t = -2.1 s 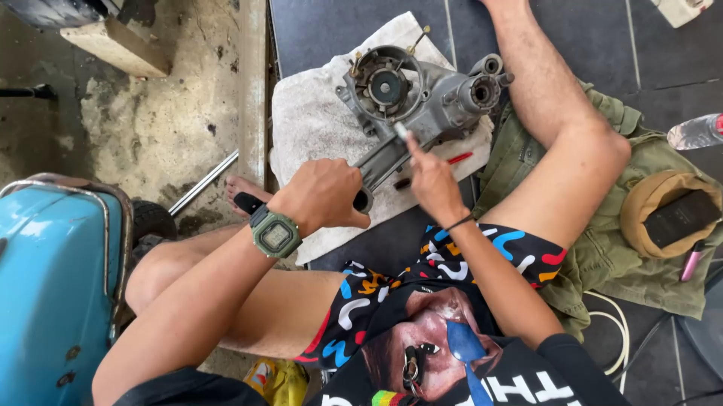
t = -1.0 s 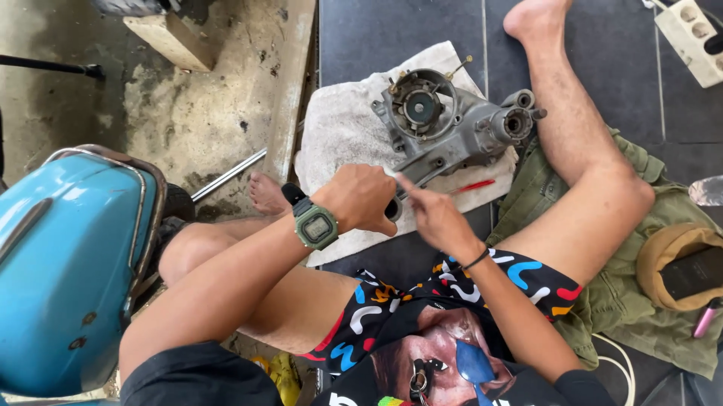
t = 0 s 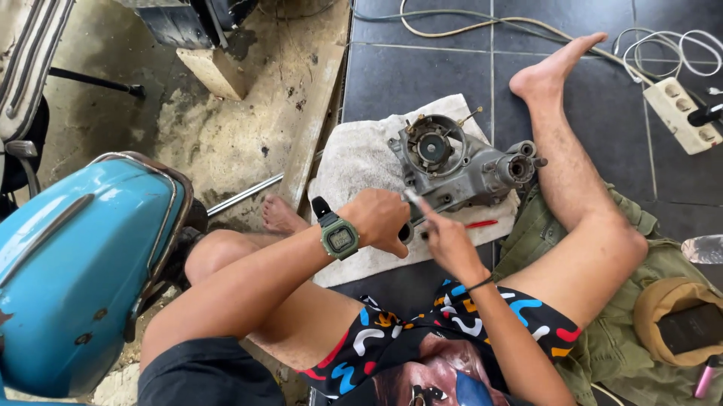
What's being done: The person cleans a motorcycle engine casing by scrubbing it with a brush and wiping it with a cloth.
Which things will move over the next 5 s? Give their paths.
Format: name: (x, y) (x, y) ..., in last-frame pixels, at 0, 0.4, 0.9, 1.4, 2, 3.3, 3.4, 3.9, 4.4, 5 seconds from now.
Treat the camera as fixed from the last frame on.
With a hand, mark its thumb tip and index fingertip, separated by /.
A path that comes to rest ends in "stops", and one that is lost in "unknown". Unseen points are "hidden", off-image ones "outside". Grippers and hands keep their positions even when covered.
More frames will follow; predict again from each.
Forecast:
white toothbrush: (418, 201) (428, 194) (415, 217) (424, 195) (431, 197) (424, 201) (414, 203) (431, 197) (420, 199) (411, 201)
right hand: (433, 227)/(418, 200) (440, 219)/(427, 192) (421, 233)/(405, 219) (435, 218)/(422, 193) (444, 221)/(432, 194) (438, 226)/(425, 200) (428, 229)/(413, 204) (443, 220)/(430, 195) (432, 222)/(420, 197) (429, 228)/(410, 201)

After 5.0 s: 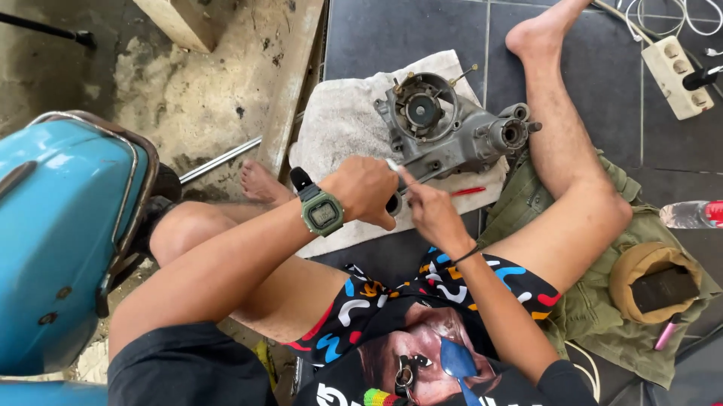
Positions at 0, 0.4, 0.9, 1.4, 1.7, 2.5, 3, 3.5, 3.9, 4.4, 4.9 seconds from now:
white toothbrush: (400, 170) (422, 161) (400, 174) (431, 159) (424, 162) (398, 190) (418, 165) (395, 186) (406, 170) (398, 179) (418, 165)
right hand: (418, 199)/(399, 170) (432, 186)/(422, 158) (410, 199)/(399, 177) (440, 184)/(431, 157) (432, 188)/(424, 160) (402, 207)/(388, 194) (430, 188)/(416, 163) (402, 204)/(387, 188) (419, 194)/(404, 167) (408, 201)/(393, 182) (431, 191)/(418, 164)

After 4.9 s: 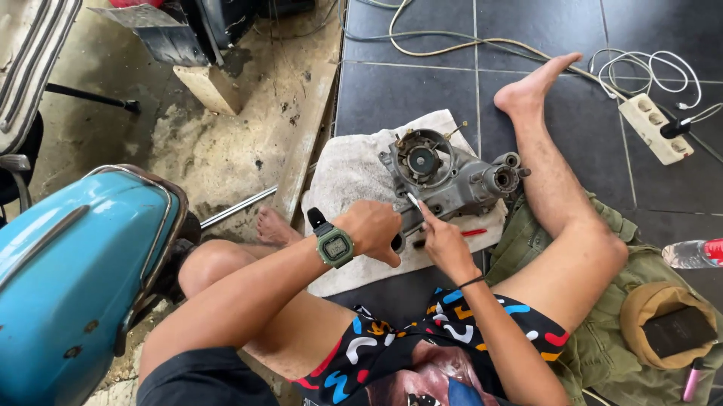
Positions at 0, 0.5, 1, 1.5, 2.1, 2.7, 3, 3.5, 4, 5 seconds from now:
white toothbrush: (418, 204) (405, 215) (407, 223) (426, 203) (416, 209) (402, 215) (402, 226) (409, 209) (403, 215) (396, 222)
right hand: (431, 228)/(418, 204) (420, 240)/(404, 215) (415, 245)/(400, 231) (439, 226)/(429, 204) (430, 231)/(416, 208) (415, 239)/(397, 211) (410, 243)/(392, 226) (421, 233)/(408, 209) (419, 240)/(403, 216) (406, 242)/(391, 223)

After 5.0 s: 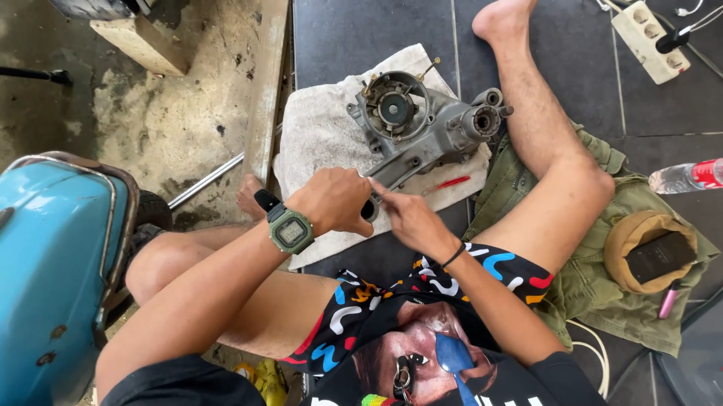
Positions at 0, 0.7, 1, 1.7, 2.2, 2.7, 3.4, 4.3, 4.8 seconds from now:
white toothbrush: (374, 184) (372, 184) (372, 184) (374, 180) (394, 168) (367, 192) (374, 192) (357, 199) (392, 184)
grey metal engine casing: (425, 138) (424, 140) (423, 142) (418, 143) (420, 145) (424, 143) (421, 148) (418, 157) (423, 156)
left hand: (367, 232)/(347, 201) (367, 235)/(345, 205) (367, 234)/(346, 206) (366, 235)/(343, 207) (366, 238)/(344, 208) (376, 240)/(337, 220) (374, 252)/(333, 241) (374, 266)/(336, 250) (376, 275)/(341, 259)
right hand: (386, 204)/(368, 185) (389, 207)/(370, 187) (385, 208)/(369, 193) (386, 204)/(372, 180) (409, 191)/(395, 165) (388, 212)/(368, 193) (390, 209)/(376, 205) (379, 211)/(369, 215) (412, 201)/(393, 187)

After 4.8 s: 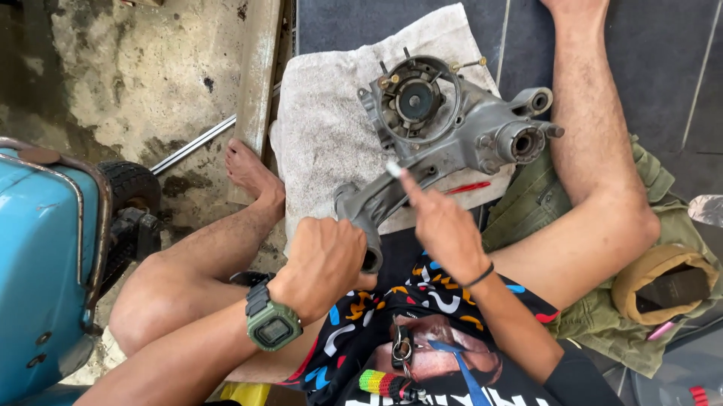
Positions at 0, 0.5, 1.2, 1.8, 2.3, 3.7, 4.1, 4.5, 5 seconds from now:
white toothbrush: (401, 175) (382, 184) (403, 171) (406, 169) (390, 189) (390, 194) (396, 181) (378, 203) (404, 176)
left hand: (372, 283)/(333, 265) (378, 284)/(340, 269) (383, 287)/(342, 270) (380, 284)/(336, 265) (377, 285)/(342, 271) (374, 300)/(340, 269) (370, 291)/(341, 266) (370, 289)/(339, 264) (373, 282)/(341, 256)
right hand: (423, 202)/(402, 177) (417, 198)/(389, 185) (435, 184)/(410, 171) (426, 196)/(408, 171) (410, 213)/(399, 206) (413, 222)/(395, 202) (416, 211)/(400, 179) (395, 235)/(379, 200) (414, 205)/(406, 211)

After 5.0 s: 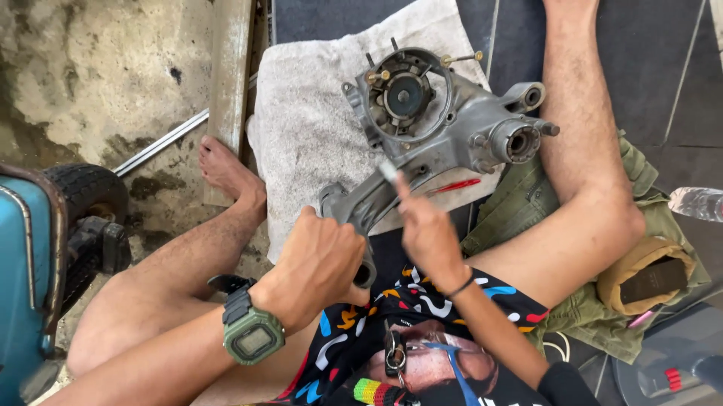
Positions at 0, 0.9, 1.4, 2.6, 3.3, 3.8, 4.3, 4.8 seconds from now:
white toothbrush: (394, 177) (399, 152) (390, 165) (389, 157) (404, 155) (391, 168) (406, 151) (380, 169)
grey metal engine casing: (435, 142) (441, 128) (440, 122) (437, 113) (436, 116) (439, 114) (437, 120) (442, 115)
left hand: (363, 290)/(329, 264) (363, 262)/(315, 224) (361, 249)/(304, 213) (350, 232)/(295, 209) (347, 238)/(299, 209) (349, 238)/(300, 207) (343, 244)/(299, 209) (344, 239)/(303, 205)
right hand: (404, 207)/(397, 214) (409, 188)/(398, 151) (401, 197)/(388, 192) (398, 190)/(387, 184) (412, 184)/(405, 154) (394, 197)/(389, 167) (400, 176)/(411, 148) (389, 204)/(381, 170)

